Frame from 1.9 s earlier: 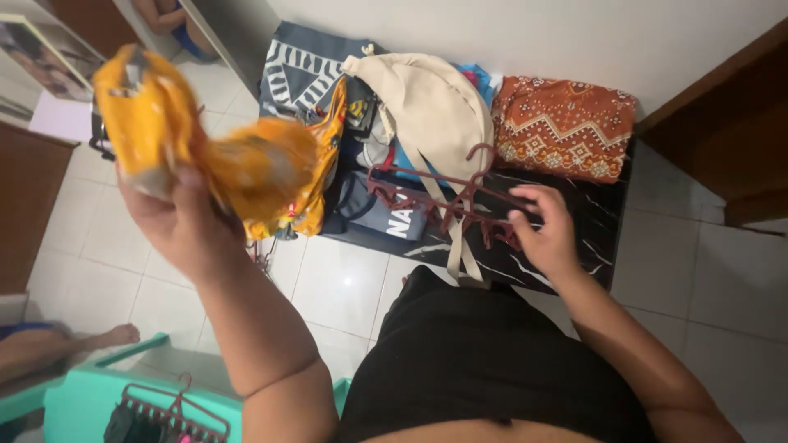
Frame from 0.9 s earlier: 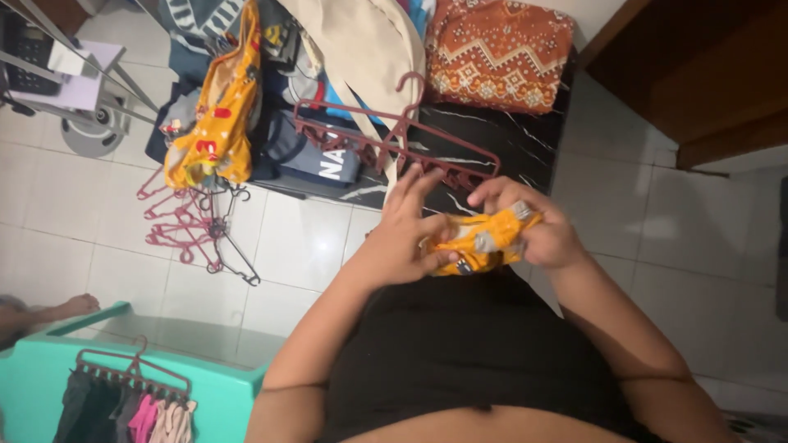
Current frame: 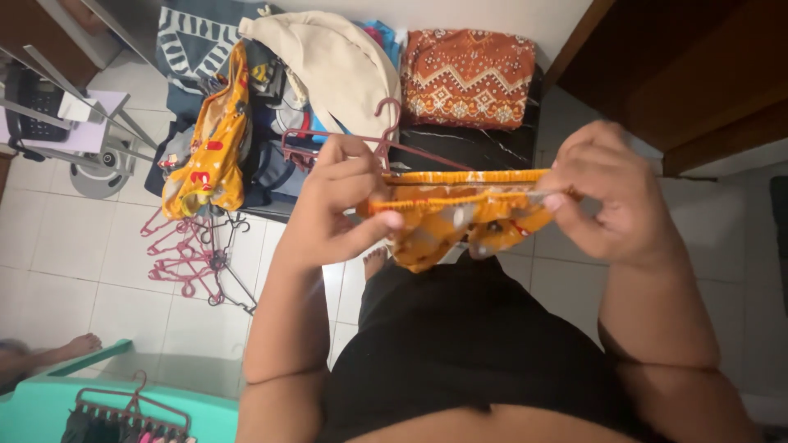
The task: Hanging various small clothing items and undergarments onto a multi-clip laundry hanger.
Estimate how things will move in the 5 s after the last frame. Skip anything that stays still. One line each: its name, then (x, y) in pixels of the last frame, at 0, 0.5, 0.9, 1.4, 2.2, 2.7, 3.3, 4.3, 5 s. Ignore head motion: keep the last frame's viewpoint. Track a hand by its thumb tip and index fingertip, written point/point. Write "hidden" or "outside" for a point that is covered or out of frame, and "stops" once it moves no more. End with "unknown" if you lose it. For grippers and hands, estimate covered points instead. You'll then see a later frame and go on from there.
maroon multi-clip hanger: (380, 153) (380, 153) (380, 153) (380, 153) (378, 168) (380, 164) (384, 162) (393, 163) (396, 167)
yellow printed shorts: (462, 218) (479, 281) (455, 270) (453, 250) (444, 242) (448, 246) (449, 247) (436, 246) (442, 240)
left hand: (400, 230)/(384, 212) (397, 305)/(379, 295) (400, 228)/(413, 212) (449, 234)/(446, 228) (441, 230)/(441, 227) (446, 234)/(444, 231) (444, 228)/(439, 230) (398, 251)/(398, 236) (425, 224)/(420, 221)
right hand: (548, 196)/(544, 190) (579, 313)/(600, 301) (496, 237)/(498, 218) (465, 208)/(463, 190) (449, 220)/(442, 212) (445, 204)/(449, 201) (446, 204)/(450, 204) (428, 208)/(437, 201) (430, 202)/(435, 202)

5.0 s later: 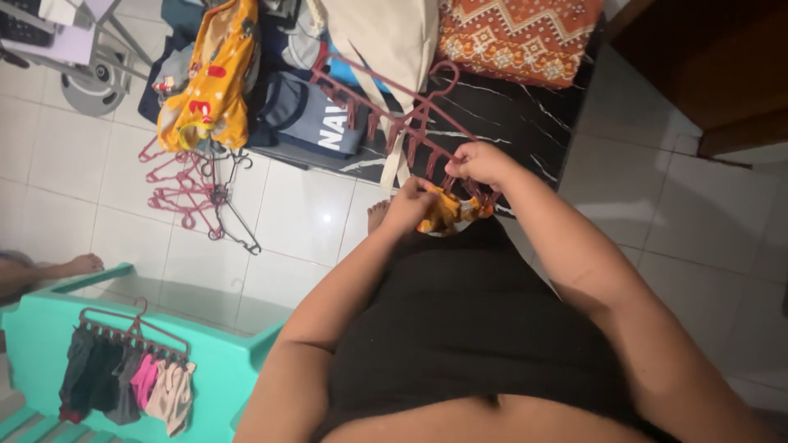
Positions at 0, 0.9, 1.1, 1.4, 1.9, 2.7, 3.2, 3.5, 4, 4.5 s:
maroon multi-clip hanger: (414, 126) (414, 126) (432, 126) (443, 128) (448, 126) (425, 123) (433, 121) stops
yellow printed shorts: (453, 210) (455, 210) (462, 207) (455, 206) (460, 202) (430, 192) (409, 195) stops
yellow printed tank top: (212, 82) (212, 82) (212, 82) (212, 82) (212, 82) (213, 70) (223, 147) (243, 166) (279, 185) (303, 189)
left hand: (438, 192)/(432, 188) (445, 192)/(439, 184) (435, 233)/(427, 220) (379, 240)/(374, 227) (267, 151)/(257, 147) (241, 66)/(238, 61) (272, 210)/(276, 202) (204, 166)/(205, 151) (237, 193)/(231, 194) (253, 209)/(252, 206)
right hand: (445, 168)/(450, 169) (448, 171)/(451, 173) (468, 164)/(473, 162) (487, 163)/(493, 152) (473, 139)/(472, 127) (376, 136)/(371, 123) (331, 219)/(322, 202) (386, 186)/(380, 171) (398, 203)/(382, 204) (410, 184)/(418, 178)

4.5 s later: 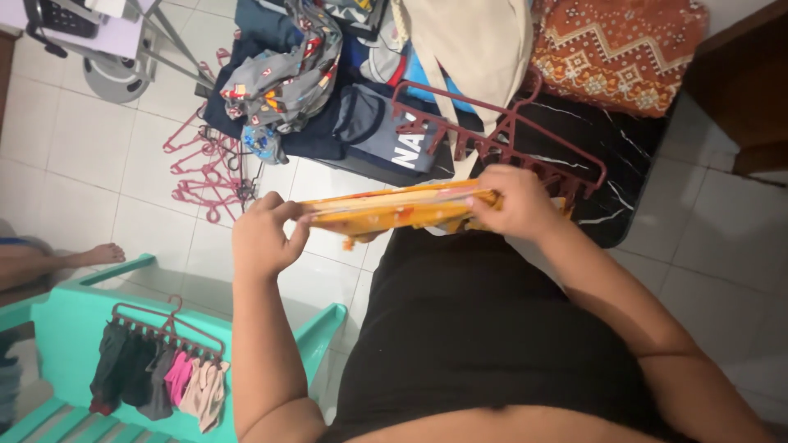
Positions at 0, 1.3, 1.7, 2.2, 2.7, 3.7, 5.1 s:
maroon multi-clip hanger: (502, 139) (502, 139) (502, 139) (502, 139) (521, 150) (513, 150) (497, 152)
yellow printed tank top: (392, 209) (404, 213) (408, 201) (390, 192) (426, 190) (423, 187) (408, 163)
left hand: (305, 217)/(303, 214) (342, 241)/(338, 238) (342, 215)/(325, 217) (335, 187)/(331, 182) (411, 172)/(410, 172) (410, 159)/(409, 156) (425, 189)/(421, 182)
right hand: (472, 199)/(479, 193) (492, 197)/(504, 199) (498, 190)/(500, 183) (460, 154)/(457, 146) (434, 158)/(443, 130) (429, 159)/(432, 141) (425, 158)/(437, 131)

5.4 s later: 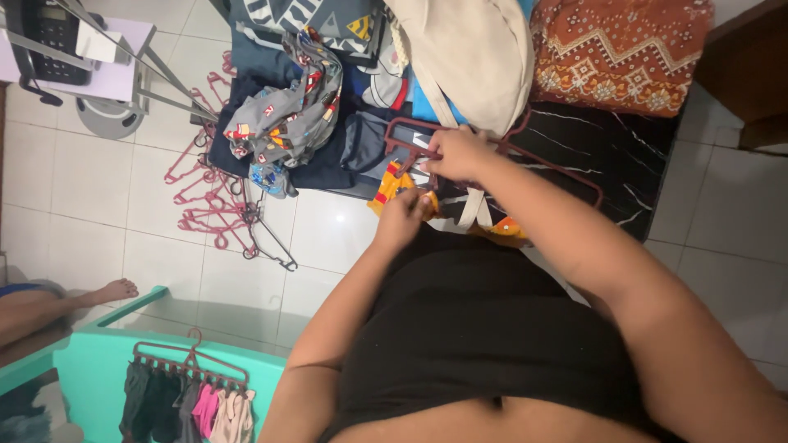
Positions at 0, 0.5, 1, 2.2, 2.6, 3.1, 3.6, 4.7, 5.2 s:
maroon multi-clip hanger: (496, 161) (495, 165) (493, 167) (490, 167) (495, 163) (501, 164) (495, 178) stops
grey printed shorts: (281, 119) (281, 119) (281, 119) (281, 119) (271, 116) (289, 97) (308, 169) (493, 275) (503, 293)
left hand: (429, 198)/(427, 198) (433, 193)/(428, 197) (431, 193)/(430, 194) (424, 197)/(416, 183) (326, 138)/(294, 119) (286, 103)/(271, 95) (236, 158)/(209, 134) (484, 299)/(475, 262) (456, 291)/(449, 277)
right hand: (422, 173)/(432, 153) (429, 174)/(438, 165) (433, 177)/(440, 168) (432, 174)/(426, 144) (439, 161)/(435, 148) (440, 166)/(436, 151) (408, 177)/(401, 120) (476, 273)/(482, 256) (507, 302)/(509, 283)

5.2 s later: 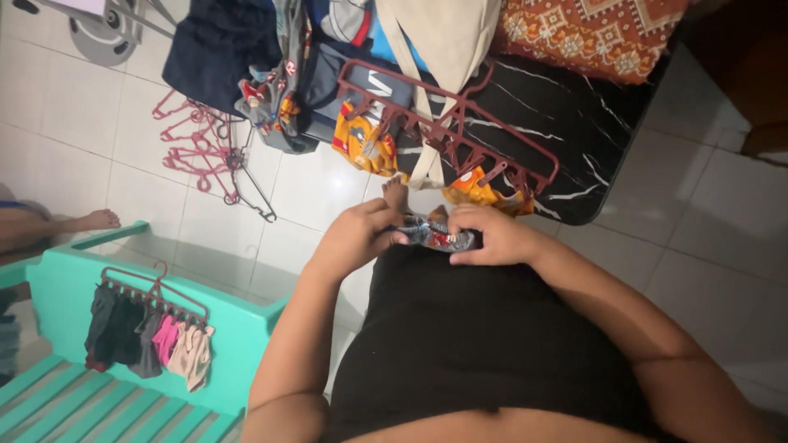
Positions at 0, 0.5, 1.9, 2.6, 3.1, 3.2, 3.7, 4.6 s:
maroon multi-clip hanger: (448, 124) (448, 124) (461, 122) (461, 129) (460, 127) (460, 126) (463, 124) (480, 123)
yellow printed shorts: (488, 192) (488, 192) (497, 200) (500, 207) stops
yellow printed tank top: (364, 139) (364, 139) (376, 141) (378, 143) (375, 144) (374, 142) (379, 142) (390, 138)
grey printed shorts: (433, 234) (446, 206) (462, 200) (470, 198) (449, 188) (453, 190) (461, 194) (435, 191)
left hand: (403, 240)/(398, 225) (441, 219)/(438, 186) (457, 188)/(457, 183) (460, 200)/(469, 181) (414, 187)/(404, 176) (424, 182)/(415, 174) (448, 176)/(445, 171) (372, 205)/(363, 198)
right hand: (455, 257)/(460, 239) (448, 208)/(446, 186) (473, 170)/(476, 163) (458, 167)/(463, 161) (454, 157)/(459, 150) (456, 154)/(465, 154) (465, 148)/(465, 152) (477, 133)/(493, 131)

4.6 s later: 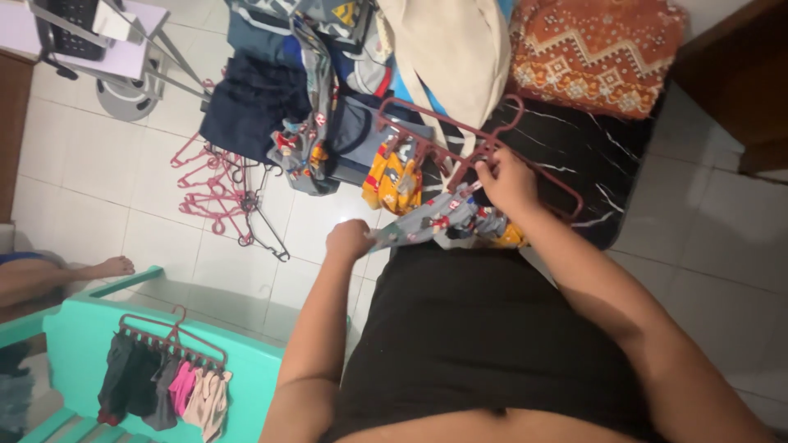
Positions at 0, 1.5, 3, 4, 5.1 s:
maroon multi-clip hanger: (480, 156) (465, 175) (465, 175) (465, 175) (478, 163)
yellow printed shorts: (508, 234) hidden hidden (532, 226) (516, 241)
grey printed shorts: (441, 221) (441, 203) (441, 203) (441, 203) (485, 215)
grey printed tank top: (309, 129) (392, 292) (397, 250) (436, 235) (452, 225)
left hand: (380, 237)/(371, 230) (246, 348)/(269, 336) (301, 283)/(275, 276) (434, 240)/(431, 238) (451, 197)/(447, 195)
right hand: (478, 165)/(493, 163) (406, 213)/(391, 242) (496, 262)/(513, 249) (454, 229)/(452, 209) (469, 191)/(470, 182)

